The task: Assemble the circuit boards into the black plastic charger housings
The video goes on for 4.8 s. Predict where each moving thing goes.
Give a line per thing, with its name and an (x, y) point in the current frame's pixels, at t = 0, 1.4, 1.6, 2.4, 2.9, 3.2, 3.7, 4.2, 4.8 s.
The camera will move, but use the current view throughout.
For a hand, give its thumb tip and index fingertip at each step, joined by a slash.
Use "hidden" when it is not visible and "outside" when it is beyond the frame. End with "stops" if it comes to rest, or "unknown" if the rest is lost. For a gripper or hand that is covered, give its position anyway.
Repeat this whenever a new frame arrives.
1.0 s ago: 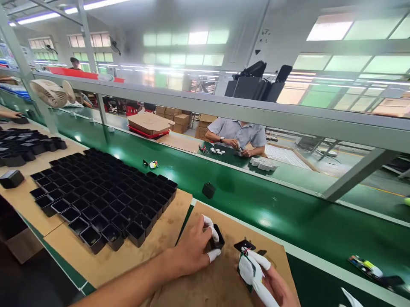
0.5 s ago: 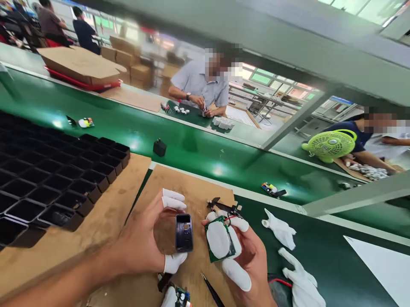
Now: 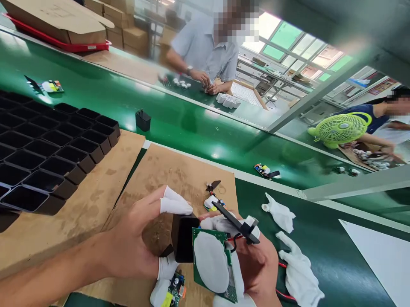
black plastic charger housing: (186, 238) (177, 230) (178, 229) (184, 230) (176, 233) (176, 233) (176, 231) (177, 228) (177, 215)
circuit board with white pad and black plug cap: (215, 262) (196, 238) (196, 234) (224, 254) (194, 242) (194, 242) (191, 239) (190, 232) (185, 214)
left hand: (181, 257)/(195, 217) (175, 246)/(195, 213) (177, 247)/(194, 215) (178, 246)/(192, 214) (180, 253)/(194, 217) (180, 255)/(193, 216) (179, 250)/(191, 213) (175, 245)/(191, 213) (179, 245)/(183, 204)
right hand: (203, 285)/(211, 207) (181, 269)/(201, 214) (187, 259)/(212, 211) (210, 284)/(230, 215) (178, 268)/(195, 214) (181, 265)/(198, 210) (188, 257)/(204, 215) (182, 252)/(196, 207) (190, 238)/(198, 195)

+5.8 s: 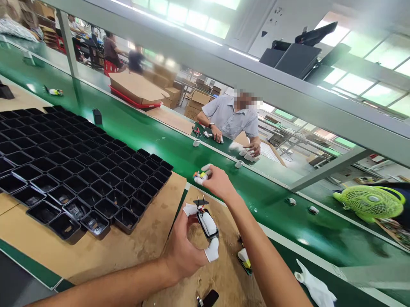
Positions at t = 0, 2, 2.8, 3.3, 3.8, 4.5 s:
black plastic charger housing: (208, 225) (227, 286) (224, 285) (223, 284) (223, 281) (228, 284)
circuit board with white pad and black plug cap: (209, 223) hidden (241, 297) (239, 299) (250, 298) (262, 297)
circuit board with yellow transformer and black plug cap: (201, 177) (210, 233) stops
left hand: (215, 244)/(204, 214) outside/(234, 267) outside/(232, 265) outside/(232, 266) (219, 306)/(230, 265) outside/(230, 267)

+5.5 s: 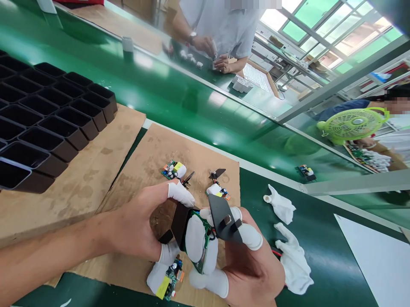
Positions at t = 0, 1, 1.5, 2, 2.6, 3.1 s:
circuit board with white pad and black plug cap: (199, 240) (195, 236) (196, 236) (195, 234) stops
right hand: (178, 282)/(215, 228) (180, 260)/(205, 222) (184, 256)/(204, 222) (184, 256)/(204, 219) (183, 259)/(203, 220) (183, 254)/(204, 216)

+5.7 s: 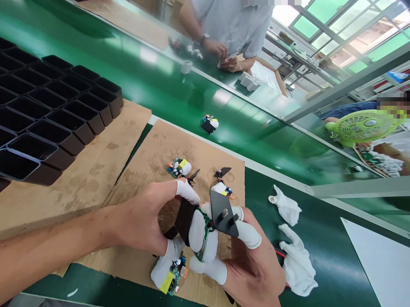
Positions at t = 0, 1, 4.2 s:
left hand: (179, 244)/(197, 207) (183, 253)/(198, 213) (179, 244)/(195, 212)

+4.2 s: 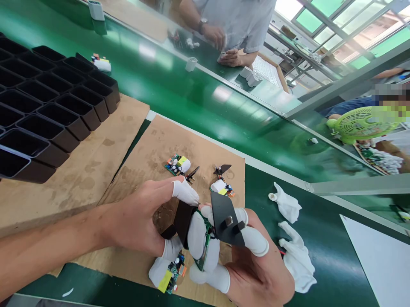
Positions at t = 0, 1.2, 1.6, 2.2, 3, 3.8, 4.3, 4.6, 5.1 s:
black plastic charger housing: (184, 223) hidden hidden (185, 189) (186, 199) (155, 233) (185, 213) (196, 218) (188, 223)
circuit board with white pad and black plug cap: hidden hidden hidden (187, 176) (184, 169) (209, 196) (192, 214) (199, 221) (197, 230)

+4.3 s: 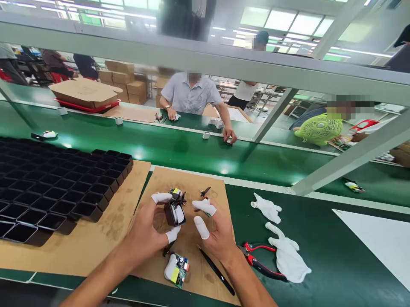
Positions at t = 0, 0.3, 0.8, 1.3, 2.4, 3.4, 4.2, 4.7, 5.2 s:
black plastic charger housing: (174, 213) (180, 215) (178, 221) (176, 215) (176, 218) (181, 215) (181, 221) stops
circuit board with white pad and black plug cap: (178, 213) (182, 215) (182, 222) (187, 213) (188, 218) (208, 209) (193, 219) (189, 225) (188, 220)
left hand: (176, 224)/(174, 199) (183, 229)/(180, 200) (175, 235)/(180, 204) (172, 222)/(183, 207) (178, 222)/(185, 206) (177, 228)/(182, 202) (181, 231)/(187, 207) stops
right hand: (195, 215)/(191, 204) (181, 228)/(184, 213) (176, 230)/(183, 208) (183, 207)/(183, 202) (183, 212)/(186, 207) (200, 225)/(214, 196) (187, 248)/(195, 207) (184, 249)/(196, 211) (182, 243)/(191, 209)

